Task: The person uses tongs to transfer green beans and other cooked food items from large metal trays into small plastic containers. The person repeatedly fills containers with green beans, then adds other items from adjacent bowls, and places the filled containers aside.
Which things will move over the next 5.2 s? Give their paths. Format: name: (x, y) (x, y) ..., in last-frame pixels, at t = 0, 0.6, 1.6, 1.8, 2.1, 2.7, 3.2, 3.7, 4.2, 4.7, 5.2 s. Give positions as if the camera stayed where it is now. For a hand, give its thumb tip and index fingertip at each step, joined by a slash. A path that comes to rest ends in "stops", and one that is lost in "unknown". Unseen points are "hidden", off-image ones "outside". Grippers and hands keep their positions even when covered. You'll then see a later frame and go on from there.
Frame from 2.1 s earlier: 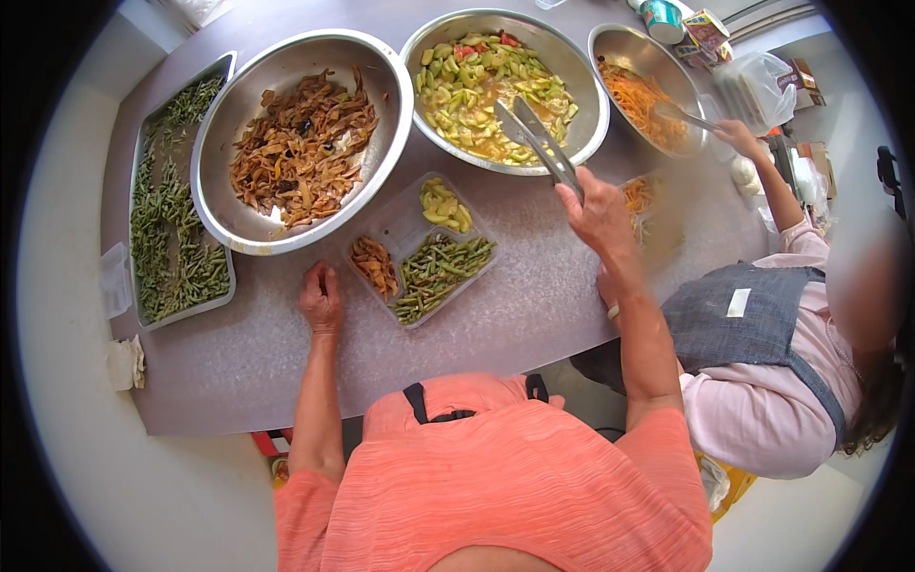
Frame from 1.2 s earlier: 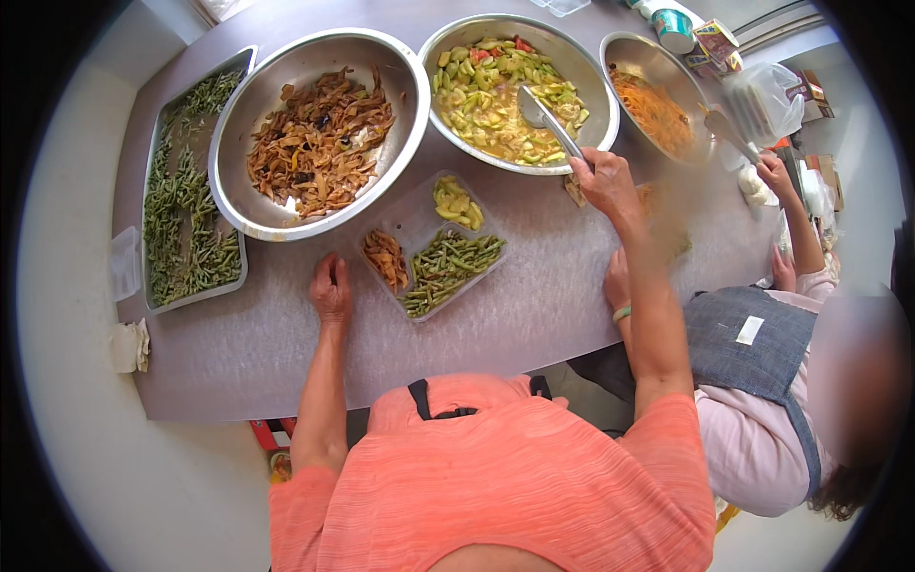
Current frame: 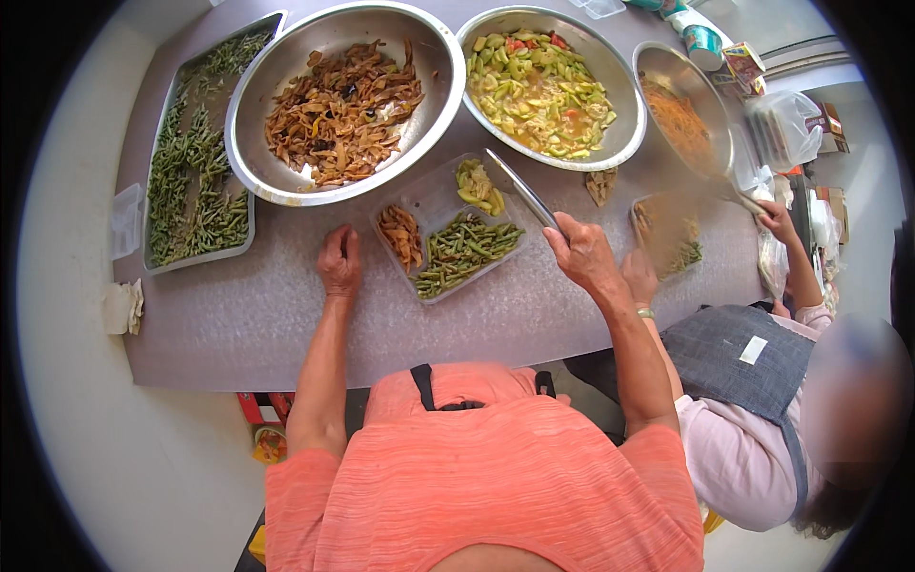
metal serving tongs: (523, 190) (502, 213) (484, 221) (401, 213) (251, 255) (270, 247) (237, 246) (237, 268) (236, 269) (212, 234) (184, 190)
clear divided container with assorted vegetables: (449, 230) (449, 232) (494, 241) stops
clear divided plastic container: (126, 220) (126, 220) (126, 220) (126, 220) (126, 220) (126, 223) (124, 225) (118, 227) (86, 228) (136, 345) (150, 342)
left hand: (352, 233)/(347, 225) (390, 264)/(370, 233) (406, 297)/(406, 266) (313, 304)/(312, 280) (180, 279)/(180, 268) (154, 234)/(146, 221) (154, 240)/(150, 222) (143, 239)/(143, 217) (103, 236)/(97, 221) (198, 357)/(185, 326) (162, 352)/(151, 345)
right hand: (545, 231)/(560, 232) (518, 257)/(534, 256) (478, 274)/(490, 241) (393, 280)/(405, 251) (253, 304)/(261, 287) (260, 315)/(281, 284) (232, 303)/(249, 281) (230, 318)/(246, 288) (231, 324)/(249, 294) (222, 264)/(239, 273) (189, 198)/(199, 218)

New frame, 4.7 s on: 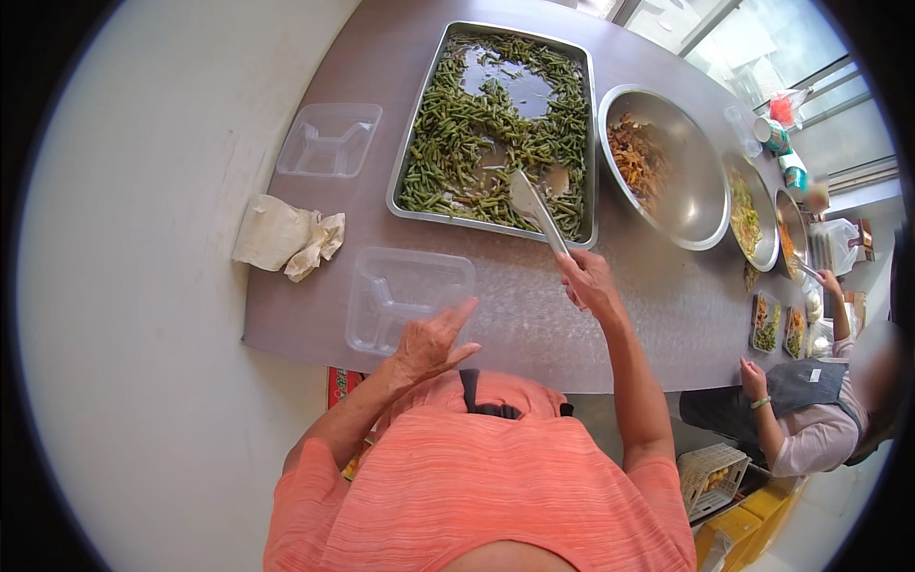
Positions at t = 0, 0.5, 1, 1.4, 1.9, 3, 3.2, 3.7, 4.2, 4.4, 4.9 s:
metal serving tongs: (543, 219) (471, 149) (482, 161) (506, 219) (507, 244) (470, 143) (478, 153) (520, 189) (521, 262) stops
clear divided plastic container: (410, 302) (399, 301) (446, 272) (460, 271) (473, 272) stops
left hand: (468, 339)/(469, 300) (347, 317)/(330, 303) (388, 270)/(384, 261) (403, 255)/(399, 247) (402, 256)/(400, 247) (406, 268)/(400, 256) (409, 268)/(403, 256) (426, 258)/(422, 249) stops
right hand: (559, 254)/(564, 269) (479, 162)/(481, 188) (494, 179)/(499, 202) (535, 247)/(545, 264) (557, 264)/(557, 237) (490, 173)/(506, 153) (500, 182)/(514, 171) (544, 224)/(544, 233) (562, 283)/(566, 259) (570, 287)/(573, 261) (565, 289)/(569, 265)

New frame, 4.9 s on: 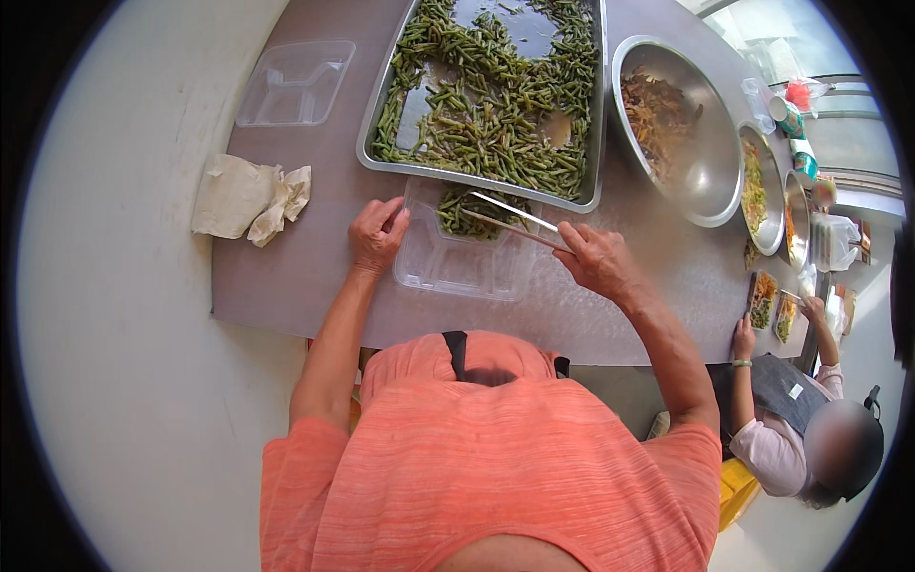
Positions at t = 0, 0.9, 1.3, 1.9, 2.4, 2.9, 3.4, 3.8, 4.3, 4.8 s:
metal serving tongs: (516, 222) (545, 140) (538, 166) (482, 214) (471, 205) (480, 221) (459, 246) (514, 235) (524, 236) (484, 237)
clear divided plastic container: (463, 239) (463, 239) (463, 239) (463, 239) (463, 239) (453, 258) stops
left hand: (404, 211)/(401, 202) (403, 214)/(401, 203) (405, 213)/(401, 201) (407, 213)/(403, 203) (407, 213)/(403, 202) (394, 234)/(390, 220) (391, 216)/(389, 200) (393, 217)/(391, 204) (386, 223)/(385, 213) (384, 220)/(381, 208)
right hand: (559, 254)/(565, 228) (566, 179)/(567, 179) (567, 209)/(578, 198) (528, 249)/(537, 223) (516, 242)/(521, 221) (514, 262)/(524, 245) (501, 279)/(511, 263) (554, 268)/(563, 253) (561, 269)/(573, 256) (519, 275)/(531, 259)

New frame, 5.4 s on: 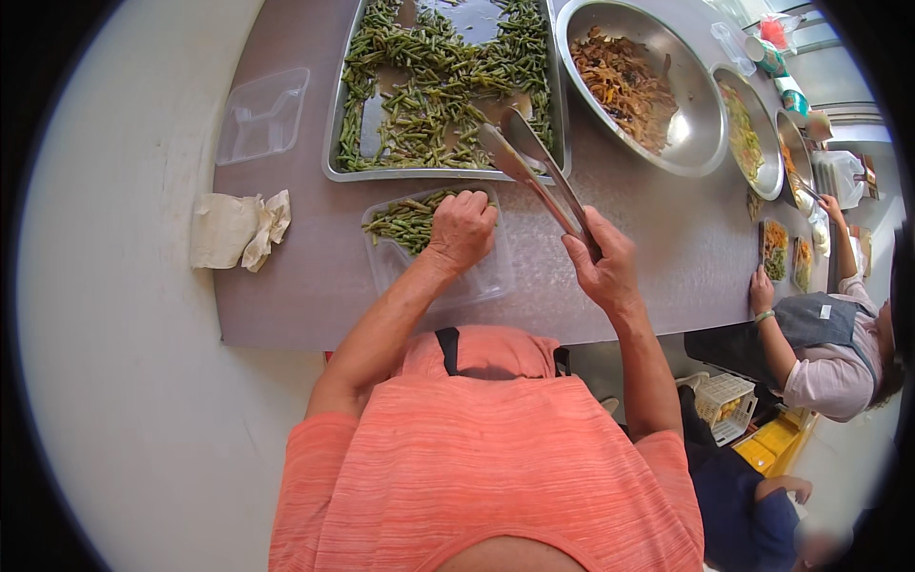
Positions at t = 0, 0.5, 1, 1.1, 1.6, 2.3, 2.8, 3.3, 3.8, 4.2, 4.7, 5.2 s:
metal serving tongs: (543, 179) (558, 187) (509, 211) (498, 214) (474, 236) (458, 107) (436, 138) (466, 152) (479, 214) (479, 225) (564, 196) (609, 88)
clear divided plastic container: (437, 249) (440, 252) (438, 251) (436, 252) (438, 248) (436, 247) (436, 247) (436, 247) (436, 247) (436, 247) (479, 246) (556, 237)
left hand: (486, 225)/(485, 221) (474, 207)/(472, 202) (375, 243)/(365, 229) (378, 258)/(366, 241) (374, 244)/(366, 214) (356, 250)/(337, 234) (359, 248)/(341, 233) (359, 247)/(342, 232) (357, 245)/(342, 230) (354, 242)/(344, 228) (408, 254)/(399, 232) (488, 258)/(467, 242)
right hand: (564, 240)/(580, 210) (576, 249)/(593, 218) (540, 248)/(550, 237) (533, 252)/(544, 241) (512, 266)/(523, 253) (493, 145)/(508, 137) (471, 160)/(486, 151) (502, 192)/(513, 188) (517, 251)/(524, 249) (509, 260)/(517, 262) (595, 242)/(603, 237) (636, 115)/(641, 109)

